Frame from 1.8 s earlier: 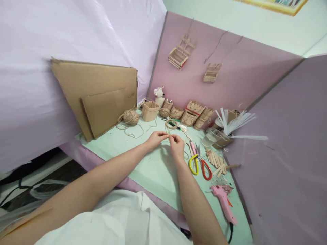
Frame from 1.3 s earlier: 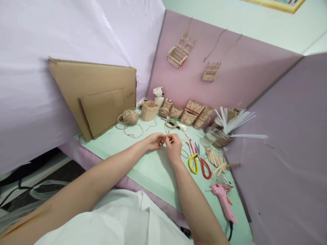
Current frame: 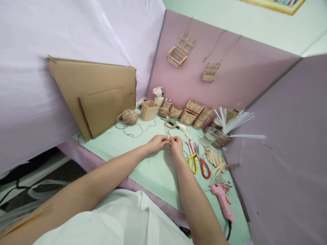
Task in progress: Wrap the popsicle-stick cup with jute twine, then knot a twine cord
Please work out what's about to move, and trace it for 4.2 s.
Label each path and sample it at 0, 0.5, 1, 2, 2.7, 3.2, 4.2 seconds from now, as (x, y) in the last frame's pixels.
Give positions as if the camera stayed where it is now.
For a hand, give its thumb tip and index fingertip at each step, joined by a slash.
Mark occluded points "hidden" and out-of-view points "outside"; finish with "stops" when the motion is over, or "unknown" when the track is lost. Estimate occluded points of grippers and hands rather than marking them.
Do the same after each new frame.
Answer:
jute twine cord: (169, 141) (171, 142) (171, 140) (168, 139) (172, 142) (172, 141) (177, 135)
left hand: (169, 142)/(168, 146) (171, 146)/(169, 149) (170, 142)/(170, 143) (169, 141)/(171, 143) (172, 145)/(171, 149) (171, 143)/(172, 146) (175, 135)/(174, 139)
right hand: (172, 136)/(171, 139) (176, 136)/(176, 138) (175, 133)/(174, 136) (169, 134)/(166, 137) (174, 135)/(173, 138) (175, 134)/(172, 138) (180, 133)/(177, 134)

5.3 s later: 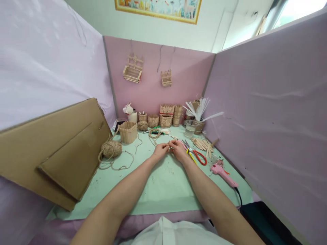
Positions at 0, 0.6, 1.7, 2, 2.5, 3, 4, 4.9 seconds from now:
left hand: (169, 146)/(169, 151) (168, 145)/(168, 149) (169, 145)/(168, 146) stops

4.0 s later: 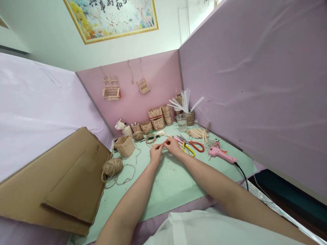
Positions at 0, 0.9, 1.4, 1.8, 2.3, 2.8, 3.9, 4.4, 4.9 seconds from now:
jute twine cord: (163, 144) (162, 145) (163, 145) (165, 145) (170, 145) (170, 145) (165, 144) (162, 141) (164, 145)
left hand: (163, 145)/(164, 145) (164, 144)/(164, 145) (164, 146)/(166, 147) (166, 146)/(167, 150) (170, 149)/(171, 152) (172, 148)/(172, 147) (163, 142)/(166, 144) (147, 135)/(149, 137) (158, 140)/(160, 141)
right hand: (165, 144)/(164, 145) (163, 144)/(164, 144) (164, 144)/(164, 145) (165, 143)/(166, 145) (171, 139)/(170, 140) (170, 137)/(170, 138) (165, 139)/(163, 141) (171, 139)/(170, 141) (169, 141)/(167, 138)

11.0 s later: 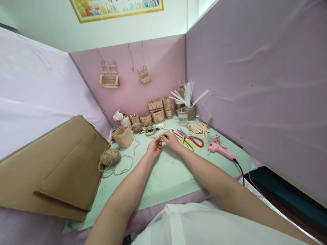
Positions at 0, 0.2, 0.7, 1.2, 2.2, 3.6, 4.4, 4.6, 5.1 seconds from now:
jute twine cord: (160, 137) (162, 137) (162, 137) (168, 139) (167, 137) (168, 136) (162, 137) (162, 137) (164, 135)
left hand: (161, 136)/(160, 138) (163, 136)/(162, 139) (163, 139)/(164, 142) (167, 141)/(167, 145) (166, 139)/(167, 139) (169, 140)/(169, 141) (162, 138)/(163, 139) stops
right hand: (161, 136)/(161, 138) (163, 134)/(162, 137) (163, 137)/(163, 139) (169, 135)/(169, 136) (168, 131)/(168, 132) (168, 131)/(169, 134) (163, 137)/(161, 138) (162, 137)/(162, 138) (164, 133)/(165, 136)

